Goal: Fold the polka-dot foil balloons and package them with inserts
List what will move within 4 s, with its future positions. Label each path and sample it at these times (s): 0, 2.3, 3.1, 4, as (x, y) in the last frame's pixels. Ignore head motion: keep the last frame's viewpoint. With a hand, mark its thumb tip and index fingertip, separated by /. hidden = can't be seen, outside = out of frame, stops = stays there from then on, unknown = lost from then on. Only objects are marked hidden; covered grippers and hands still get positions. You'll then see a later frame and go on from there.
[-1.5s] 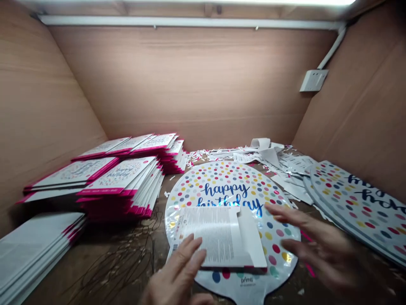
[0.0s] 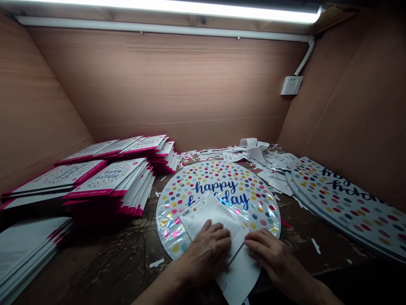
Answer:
white and pink paper sleeve: (221, 244) (238, 247) (227, 230) (236, 250)
left hand: (233, 254)/(235, 247) (239, 240)/(248, 244) (228, 266)/(229, 280) (242, 304)/(244, 291)
right hand: (255, 250)/(243, 248) (293, 292)/(276, 266) (259, 253)/(263, 266) (277, 295)/(257, 285)

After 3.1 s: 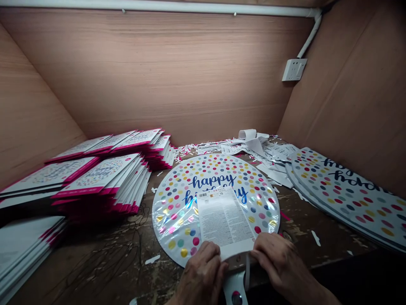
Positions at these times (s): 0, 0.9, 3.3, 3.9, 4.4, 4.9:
white and pink paper sleeve: (224, 225) (233, 251) (169, 220) (123, 184) (102, 168) (93, 174)
left hand: (224, 263)/(226, 276) outside/(239, 291) (88, 296)/(121, 269) unknown
right hand: (257, 248)/(260, 261) (274, 296)/(253, 285) unknown

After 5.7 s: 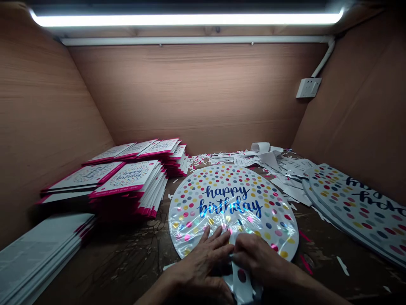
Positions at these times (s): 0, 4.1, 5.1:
polka-dot foil balloon: (231, 212) (236, 219) (231, 215)
left hand: (235, 299)/(240, 248) (220, 214)/(216, 192) (206, 201)/(206, 199)
right hand: (237, 253)/(240, 259) (253, 206)/(244, 191) (273, 190)/(267, 196)

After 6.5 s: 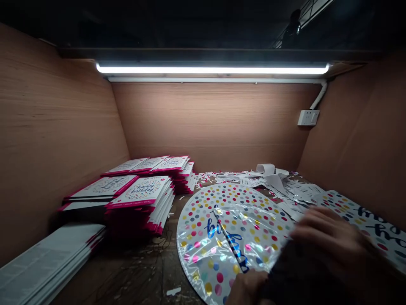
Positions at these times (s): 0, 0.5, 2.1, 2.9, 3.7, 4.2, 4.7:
polka-dot foil balloon: (270, 258) (260, 250) (266, 256) (268, 266) (258, 247) (259, 249) (256, 240)
left hand: (275, 300)/(274, 292) (240, 265)/(242, 268) (247, 272)/(244, 241) (249, 298)/(246, 242) (234, 246)/(234, 257) (230, 236)/(228, 237) (247, 227)/(247, 237)
right hand: (280, 225)/(270, 232) (226, 214)/(227, 211) (242, 293)/(229, 276) (263, 241)/(254, 222) (276, 216)/(263, 212) (253, 279)/(239, 274) (270, 246)/(263, 245)

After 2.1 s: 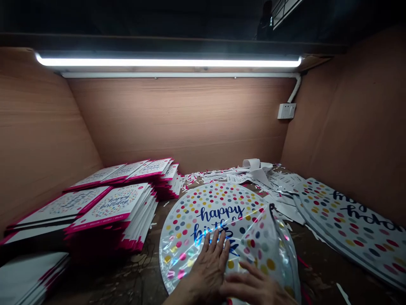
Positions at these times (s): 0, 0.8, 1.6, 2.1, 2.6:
polka-dot foil balloon: (254, 258) (257, 268) (246, 249) (246, 252) (243, 243)
left hand: (236, 278)/(232, 244) outside/(234, 245) (221, 253)/(222, 264) (215, 245)/(214, 245) (233, 231)/(234, 241)
right hand: outside/(216, 290) (251, 241)/(241, 222) (262, 213)/(250, 210) (242, 287)/(227, 284) (257, 248)/(250, 246)

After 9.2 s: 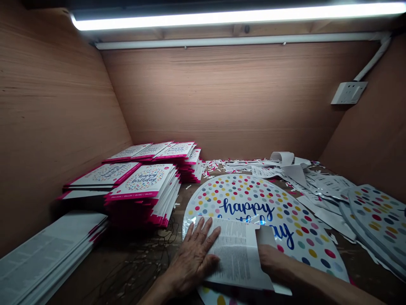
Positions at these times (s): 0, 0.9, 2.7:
white and pink paper sleeve: (230, 252) (243, 254) (260, 277)
right hand: (244, 251)/(233, 252) (277, 267)/(273, 275) unknown

